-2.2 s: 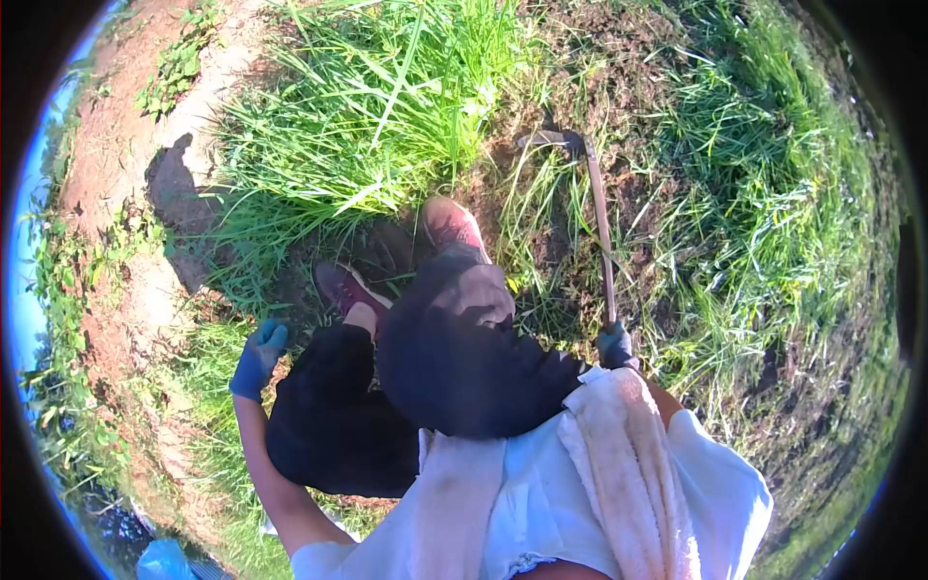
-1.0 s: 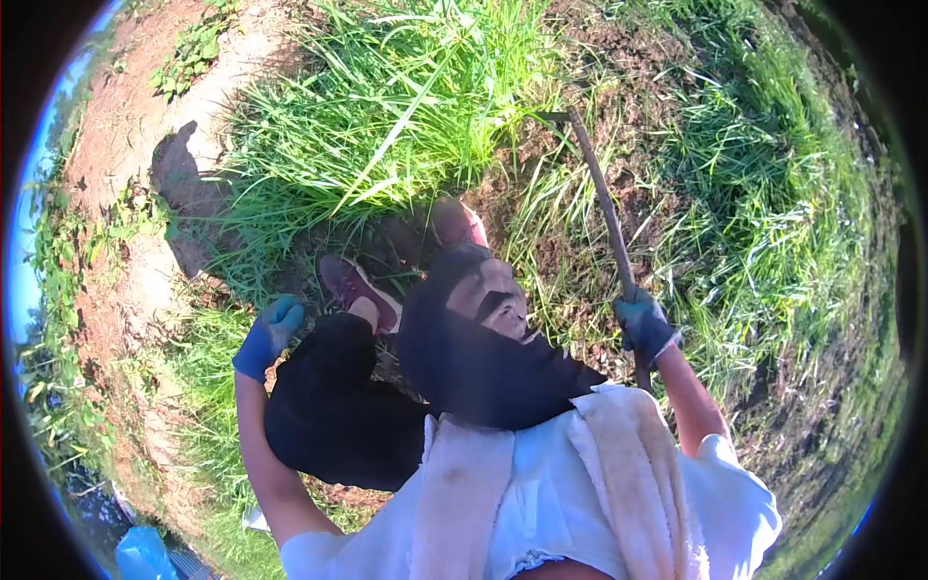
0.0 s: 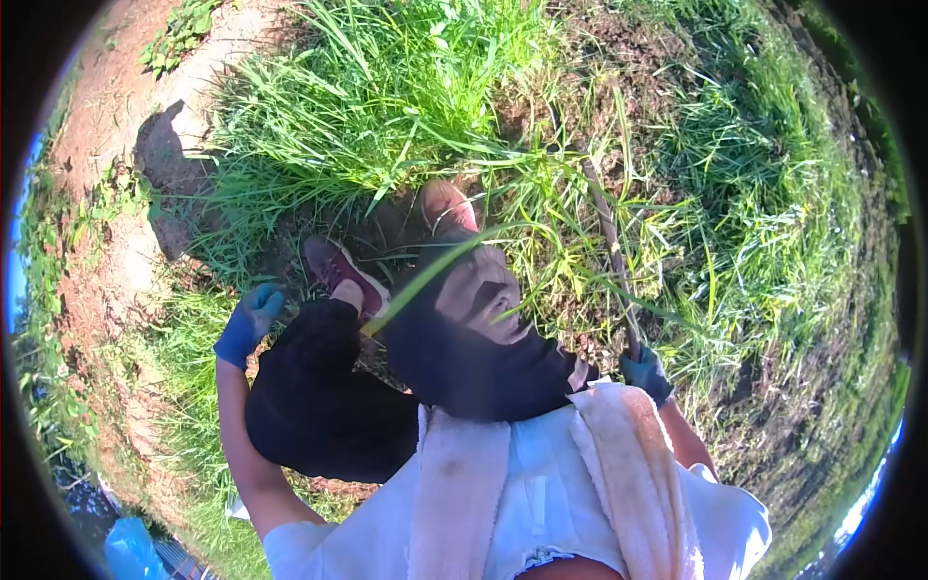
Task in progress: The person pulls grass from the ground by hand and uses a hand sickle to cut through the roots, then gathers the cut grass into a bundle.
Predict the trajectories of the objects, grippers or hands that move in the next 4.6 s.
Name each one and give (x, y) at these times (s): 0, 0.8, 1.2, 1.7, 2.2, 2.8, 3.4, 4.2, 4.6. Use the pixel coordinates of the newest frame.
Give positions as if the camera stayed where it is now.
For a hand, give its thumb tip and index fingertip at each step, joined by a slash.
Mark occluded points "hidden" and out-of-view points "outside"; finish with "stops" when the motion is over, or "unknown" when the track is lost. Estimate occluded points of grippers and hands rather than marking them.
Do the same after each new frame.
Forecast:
sickle with long wooden handle: (612, 239) (625, 210) stops
grass clump with soil-covered roots: (539, 196) (571, 216) (551, 230) (553, 213) (393, 221) (354, 278) (348, 314) (375, 319) (379, 322)
left hand: (280, 292)/(286, 289) (281, 293)/(286, 288) (290, 281)/(292, 275) (448, 161)/(418, 87) (337, 189)/(335, 182) (319, 255)/(320, 238) (305, 309)/(314, 308) (337, 318)/(339, 307) (361, 340)/(317, 323)
right hand: (621, 355)/(624, 358) (616, 191)/(614, 198) (536, 169)/(536, 178) (514, 157)/(505, 148) (382, 225)/(375, 220) (345, 283)/(339, 282) (345, 314)/(343, 315) (375, 319)/(372, 324) (367, 322)/(361, 332)

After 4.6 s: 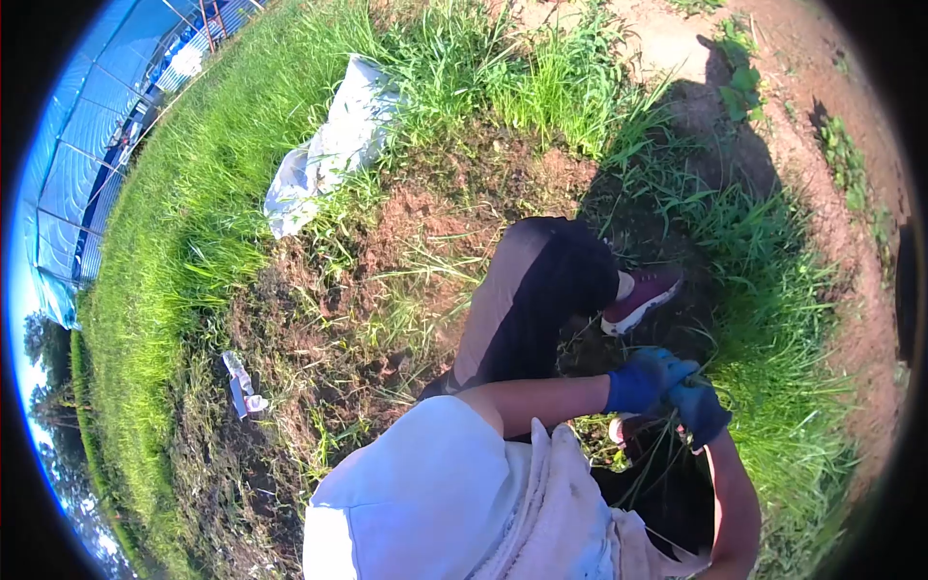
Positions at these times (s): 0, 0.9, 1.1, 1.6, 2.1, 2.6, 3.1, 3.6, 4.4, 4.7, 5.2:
grass clump with soil-covered roots: (682, 420) (680, 437) (682, 450) (688, 427) (697, 480) (713, 444) (699, 458) (776, 528) hidden hidden hidden
left hand: (667, 395)/(695, 365) (636, 457)/(645, 439) (636, 459)/(644, 440) (656, 431)/(662, 422) (636, 476)/(646, 467) (697, 415)/(712, 407) (611, 460)/(628, 475) (667, 433)/(688, 425) (776, 313)/(769, 301) (719, 339)/(716, 328) (657, 379)/(653, 377)
right hand: (670, 394)/(661, 385) (677, 435)/(674, 429) (683, 440)/(683, 436) (661, 423)/(675, 395) (657, 486)/(667, 474) (698, 426)/(705, 416) (661, 501)/(673, 493) (757, 492)/(763, 495) (555, 523)/(562, 521) (620, 510)/(621, 507) (715, 429)/(714, 425)

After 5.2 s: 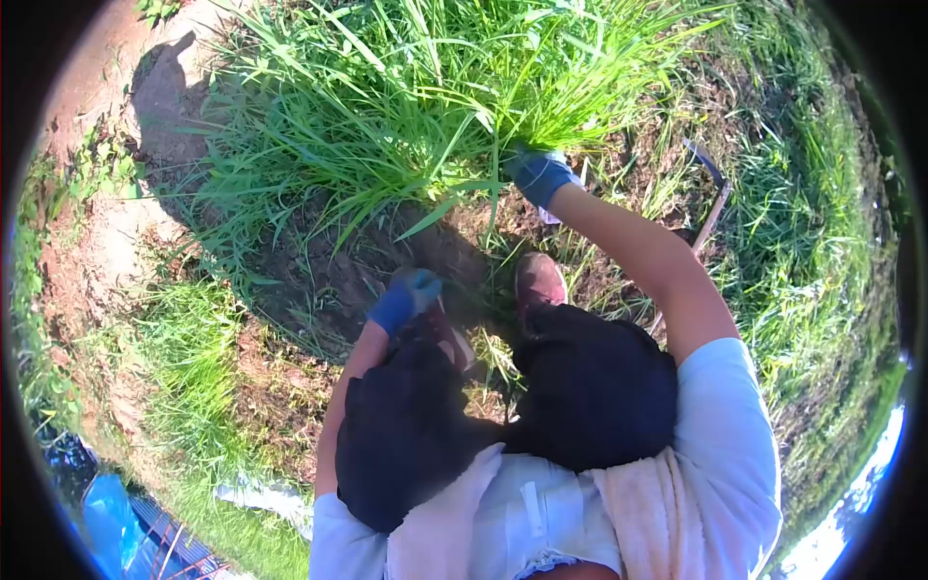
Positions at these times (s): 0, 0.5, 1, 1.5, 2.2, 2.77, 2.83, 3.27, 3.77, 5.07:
sickle with long wooden handle: (702, 241) (702, 241) (702, 241) (702, 241) (702, 241) (702, 241) (702, 241) (702, 241) (702, 241) (595, 224)
small tuft of grass: hidden hidden (508, 134) (507, 136) (600, 198) hidden hidden hidden hidden hidden
bundle of long green grass: (413, 123) (413, 123) (413, 123) (413, 123) (413, 123) (413, 123) (413, 123) (413, 123) (413, 123) (444, 117)
left hand: (437, 282)/(438, 279) (432, 275)/(434, 274) (429, 278)/(430, 276) (433, 283)/(433, 278) (429, 287)/(430, 279) (429, 284)/(430, 274) (430, 285)/(430, 275) (430, 287)/(431, 277) (428, 287)/(428, 277) (523, 155)/(515, 154)
right hand: (521, 159)/(517, 157) (539, 172)/(535, 160) (542, 223)/(537, 216) (498, 159)/(506, 152) (604, 226)/(600, 216) (595, 171)/(599, 142) (552, 170)/(551, 145) (529, 157)/(531, 155) (533, 132)/(523, 133) (612, 295)/(615, 294)

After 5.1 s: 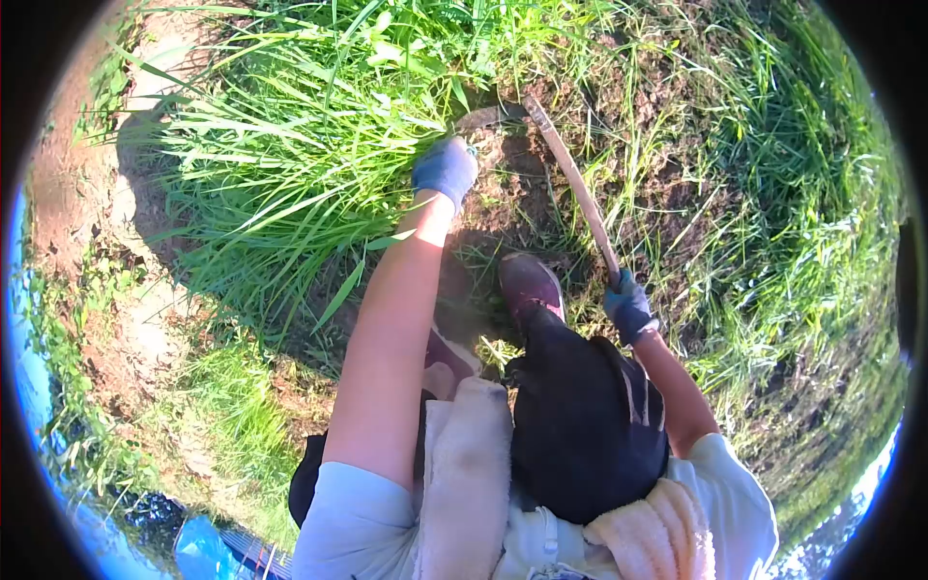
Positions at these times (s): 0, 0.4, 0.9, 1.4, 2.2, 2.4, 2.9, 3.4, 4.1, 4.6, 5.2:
sickle with long wooden handle: (583, 196) (579, 211) (647, 206) (558, 174) (551, 181) (583, 227) (501, 164) (519, 170) (505, 173) (558, 217) (551, 181)
bundle of long green grass: (370, 145) (375, 156) (368, 147) (347, 157) (340, 205) (333, 209) (320, 168) (307, 179) (305, 217) (304, 218) (362, 242)
left hand: (466, 154)/(459, 155) (467, 153)/(460, 155) (534, 222)/(529, 218) (440, 144)/(425, 135) (450, 198)/(447, 196) (443, 210)/(446, 218) (412, 129)/(406, 117) (385, 138)/(384, 135) (389, 166)/(379, 159) (393, 172)/(389, 170) (455, 239)/(453, 243)
right hand: (611, 278)/(615, 275) (603, 299)/(608, 296) (642, 320)/(646, 320) (592, 266)/(598, 263) (594, 275)/(601, 272) (611, 309)/(619, 310) (539, 243)/(548, 230) (560, 251)/(567, 251) (563, 259)/(571, 254) (606, 307)/(614, 309) (593, 278)/(598, 284)

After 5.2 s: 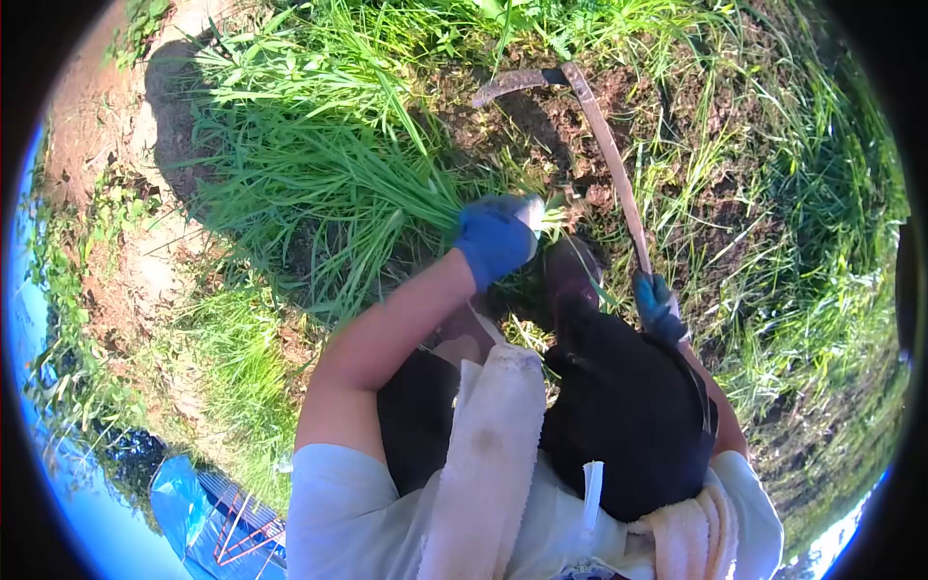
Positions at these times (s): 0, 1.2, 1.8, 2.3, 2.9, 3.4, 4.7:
sickle with long wooden handle: (616, 171) (563, 189) (565, 183) (533, 183) (624, 192) (518, 162) (626, 145)
bundle of long green grass: (413, 196) (333, 190) (331, 205) (331, 217) (308, 208) (315, 208) (374, 213)
left hand: (511, 210)/(507, 214) (441, 185)/(415, 154) (420, 189)/(420, 175) (407, 179)/(405, 173) (382, 180)/(388, 153) (386, 179)/(382, 177) (450, 198)/(452, 186)
right hand: (638, 276)/(641, 283) (611, 281)/(621, 284) (606, 294)/(616, 293) (589, 282)/(601, 282) (664, 308)/(669, 307) (579, 250)/(590, 246) (638, 267)/(645, 271)

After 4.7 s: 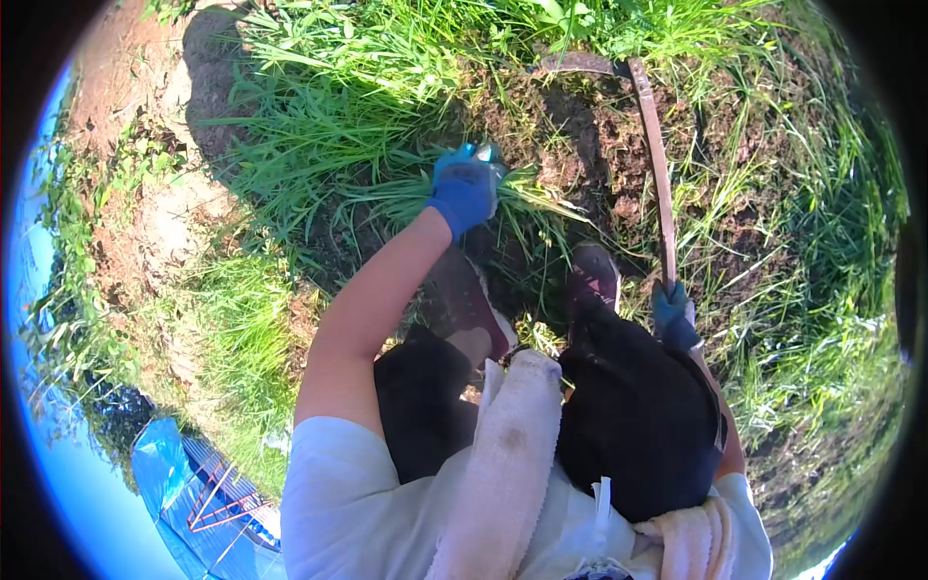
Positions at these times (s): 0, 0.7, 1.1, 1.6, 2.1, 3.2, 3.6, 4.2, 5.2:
sickle with long wooden handle: (658, 162) (654, 167) (640, 145) (619, 149) (620, 148) (576, 121) (550, 110) (535, 118) (515, 88)
bundle of long green grass: (406, 196) (387, 141) (360, 183) (341, 314) (361, 292) (355, 198) (371, 113) (347, 95) (329, 104)
left hand: (484, 190)/(487, 179) (461, 126)/(459, 128) (425, 178)/(419, 172) (356, 312)/(348, 304) (387, 284)/(373, 283) (433, 195)/(447, 181) (454, 88)/(476, 59) (425, 80)/(423, 76) (394, 73)/(387, 71)
right hand: (656, 282)/(662, 287) (652, 275)/(654, 281) (641, 249)/(645, 257) (629, 251)/(637, 251) (630, 250)/(639, 248) (602, 208)/(609, 204) (582, 206)/(589, 203) (588, 224)/(594, 214) (550, 142)/(559, 162)

